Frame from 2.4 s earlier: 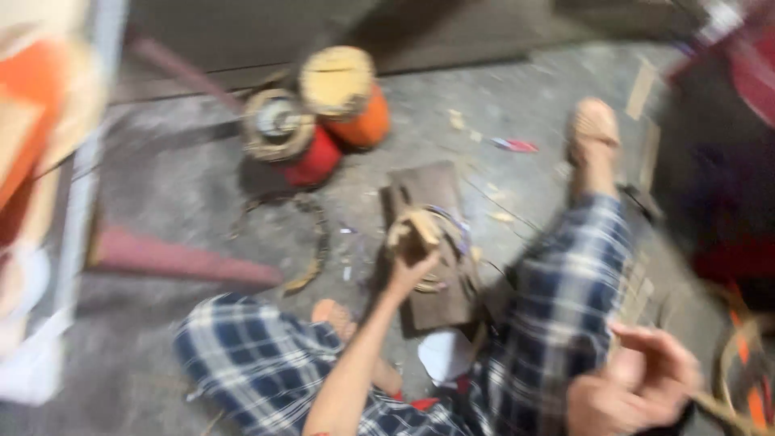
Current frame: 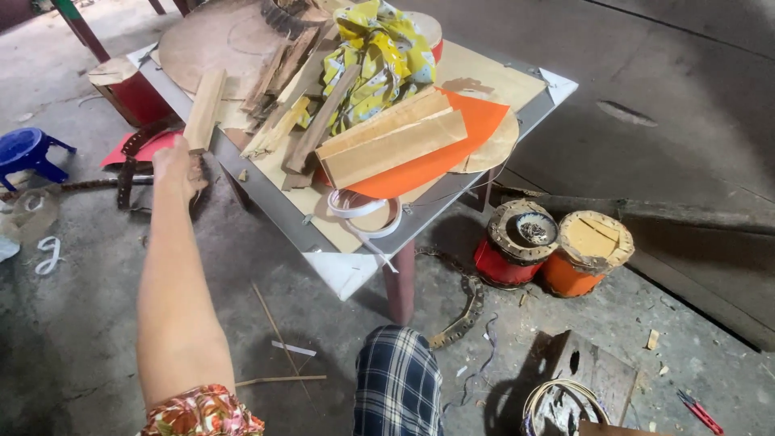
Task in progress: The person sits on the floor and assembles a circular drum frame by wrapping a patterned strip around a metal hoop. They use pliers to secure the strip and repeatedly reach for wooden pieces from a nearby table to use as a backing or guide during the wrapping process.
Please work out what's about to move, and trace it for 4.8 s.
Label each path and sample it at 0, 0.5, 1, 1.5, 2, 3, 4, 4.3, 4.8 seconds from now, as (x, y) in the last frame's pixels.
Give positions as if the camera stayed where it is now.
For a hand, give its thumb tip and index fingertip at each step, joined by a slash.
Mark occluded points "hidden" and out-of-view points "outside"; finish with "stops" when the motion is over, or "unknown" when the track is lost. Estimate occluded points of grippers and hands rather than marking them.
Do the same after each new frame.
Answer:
plain tan wooden plank: (205, 110) (212, 108) (210, 104) (583, 305) outside outside outside outside outside
stack of wooden planks: (392, 139) (392, 139) (392, 139) (392, 139) (392, 139) (392, 139) (385, 137) (397, 131) (462, 147)
left hand: (183, 139)/(180, 146) (207, 147)/(186, 148) (196, 130)/(190, 127) (493, 426)/(494, 389) outside outside (358, 166)/(335, 132) (369, 171)/(346, 125) (412, 183)/(421, 143)

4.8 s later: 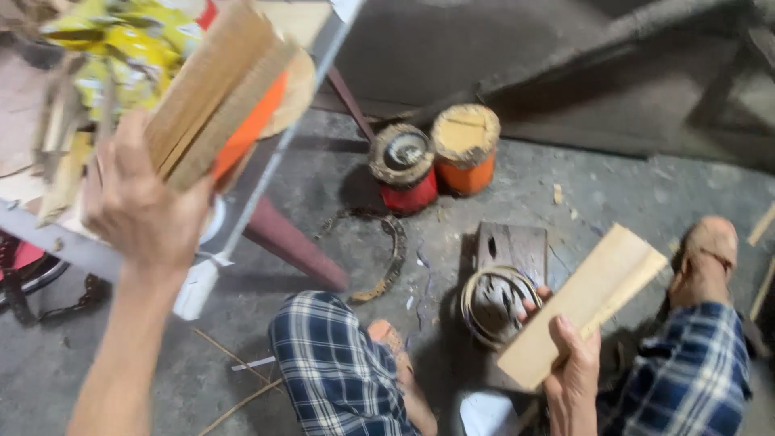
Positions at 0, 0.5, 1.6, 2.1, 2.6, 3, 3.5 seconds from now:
plain tan wooden plank: (576, 304) (610, 336) (561, 338) (569, 358) (556, 339) (569, 326) hidden
stack of wooden planks: (218, 97) (491, 277) (502, 324) (512, 343) (518, 332) (516, 318) (205, 119)
left hand: (199, 152)/(140, 109) (497, 316)/(480, 287) (509, 390)/(515, 336) (520, 399)/(534, 350) (513, 379)/(524, 332) (506, 374)/(510, 295) (238, 148)/(156, 67)
right hand: (559, 323)/(573, 286) (596, 341)/(613, 329) (540, 373)/(553, 335) (546, 387)/(552, 352) (573, 356)/(584, 320) (581, 343)/(571, 311) (566, 323)/(545, 289)

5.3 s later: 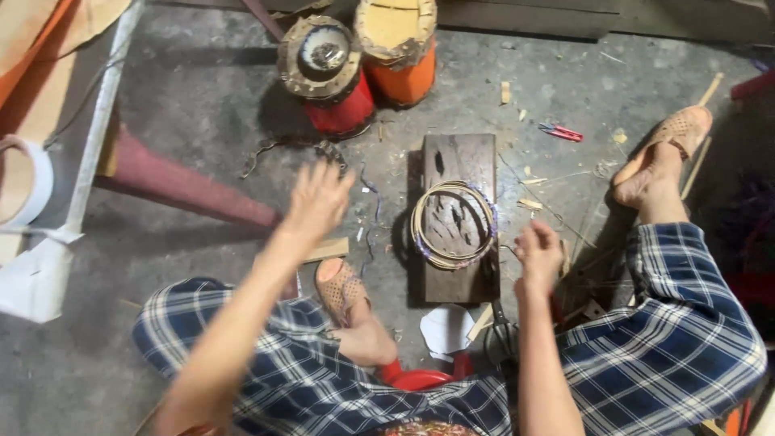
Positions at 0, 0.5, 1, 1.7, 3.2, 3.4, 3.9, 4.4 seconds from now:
narrow wooden slat: (322, 251) (322, 251) (322, 251) (300, 251) (462, 211) (466, 236) (466, 260) (466, 260)
bamboo hoop with green band: (453, 225) (436, 214) (445, 200) (464, 211) (526, 170) (540, 170) (476, 196) (469, 215)
thin hoop with purple binding: (455, 220) (439, 213) (447, 206) (462, 203) (467, 146) stops
left hand: (340, 191)/(345, 179) (406, 222)/(401, 217) (415, 218)/(404, 212) (360, 228)/(353, 218) (492, 273)/(508, 268) (464, 300)/(490, 305) (453, 214)/(436, 200) (448, 207)/(441, 197)
right hand: (527, 228)/(535, 224) (506, 248)/(509, 247) (513, 235)/(515, 232) (485, 221)/(503, 206) (555, 190)/(568, 179) (572, 194)/(586, 181) (508, 191)/(510, 182) (486, 208)/(488, 199)

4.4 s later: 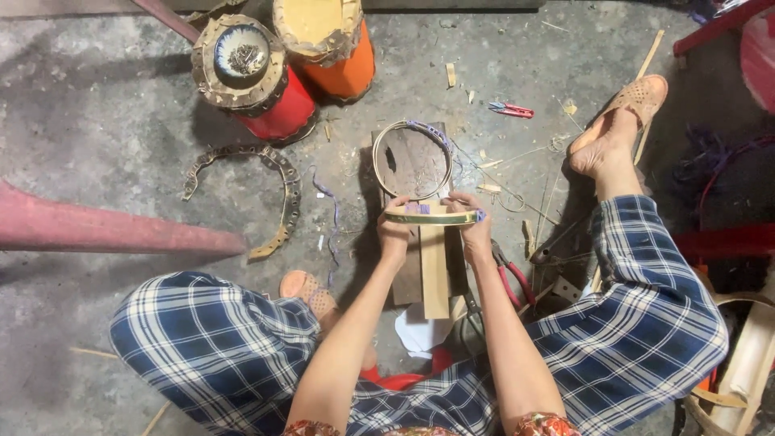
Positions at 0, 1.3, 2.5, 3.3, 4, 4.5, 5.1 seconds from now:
right hand: (450, 203)/(452, 193) (436, 210)/(444, 194) (431, 206)/(439, 190) stops

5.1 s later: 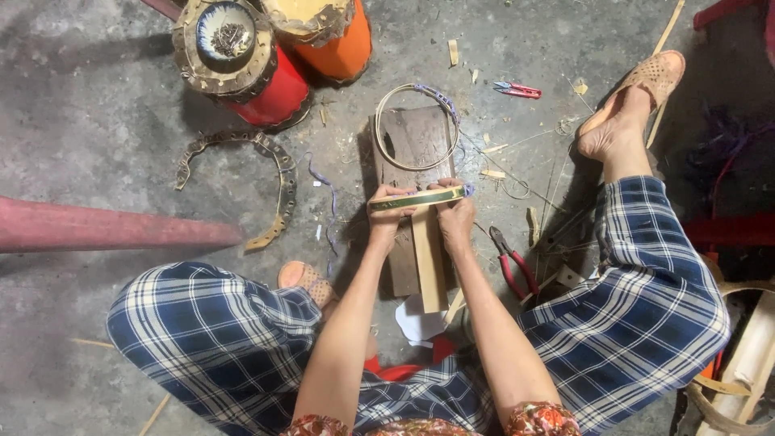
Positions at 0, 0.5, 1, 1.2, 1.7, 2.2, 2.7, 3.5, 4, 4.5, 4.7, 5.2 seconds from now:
bamboo hoop with green band: (419, 199) (417, 223) (424, 206) (423, 200) (424, 181) (435, 192) (425, 180) (420, 183) (413, 179) stops
left hand: (413, 201)/(405, 192) (404, 201)/(404, 198) (404, 199)/(404, 194) (403, 192)/(403, 185) (405, 189)/(400, 180) (410, 193)/(407, 199) (404, 185)/(396, 184) stops
right hand: (431, 193)/(437, 183) (434, 198)/(438, 194) (435, 193)/(438, 185) (435, 189)/(445, 174) (438, 207)/(455, 185) (443, 198)/(455, 184) (432, 196)/(450, 176) (435, 205)/(452, 179) (431, 206)/(449, 177) (429, 206)/(442, 178) (429, 197)/(434, 187) (429, 193)/(431, 193)

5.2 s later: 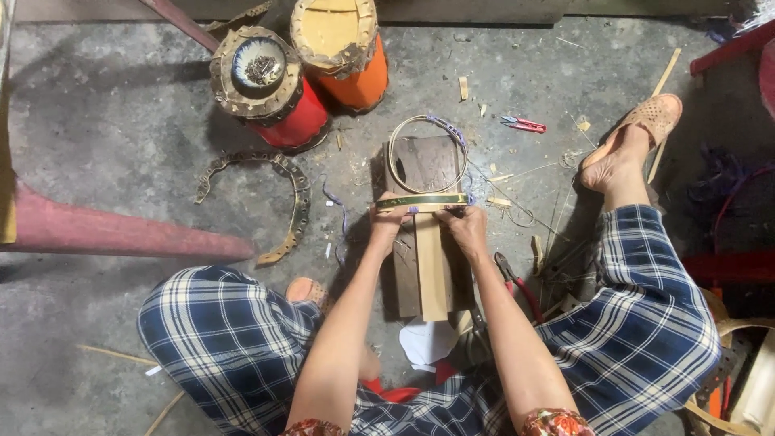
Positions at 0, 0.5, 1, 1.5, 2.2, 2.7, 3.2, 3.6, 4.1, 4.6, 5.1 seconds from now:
left hand: (411, 202)/(406, 199) (412, 203)/(406, 199) (413, 213)/(407, 199) (414, 216)/(408, 201) (425, 209)/(433, 200) (428, 203)/(428, 200) (430, 205)/(428, 203) (431, 201)/(430, 204) (431, 200)/(430, 202) (431, 202)/(429, 202) (424, 199)/(425, 199)
right hand: (439, 213)/(441, 213) (439, 208)/(441, 211) (436, 205)/(438, 195) (434, 203)/(439, 195) (437, 202)/(440, 195) (453, 205)/(463, 200) (503, 207)/(503, 203) (489, 208)/(490, 205) (492, 204)/(494, 205) (492, 211)/(491, 208) (497, 213)/(494, 210)

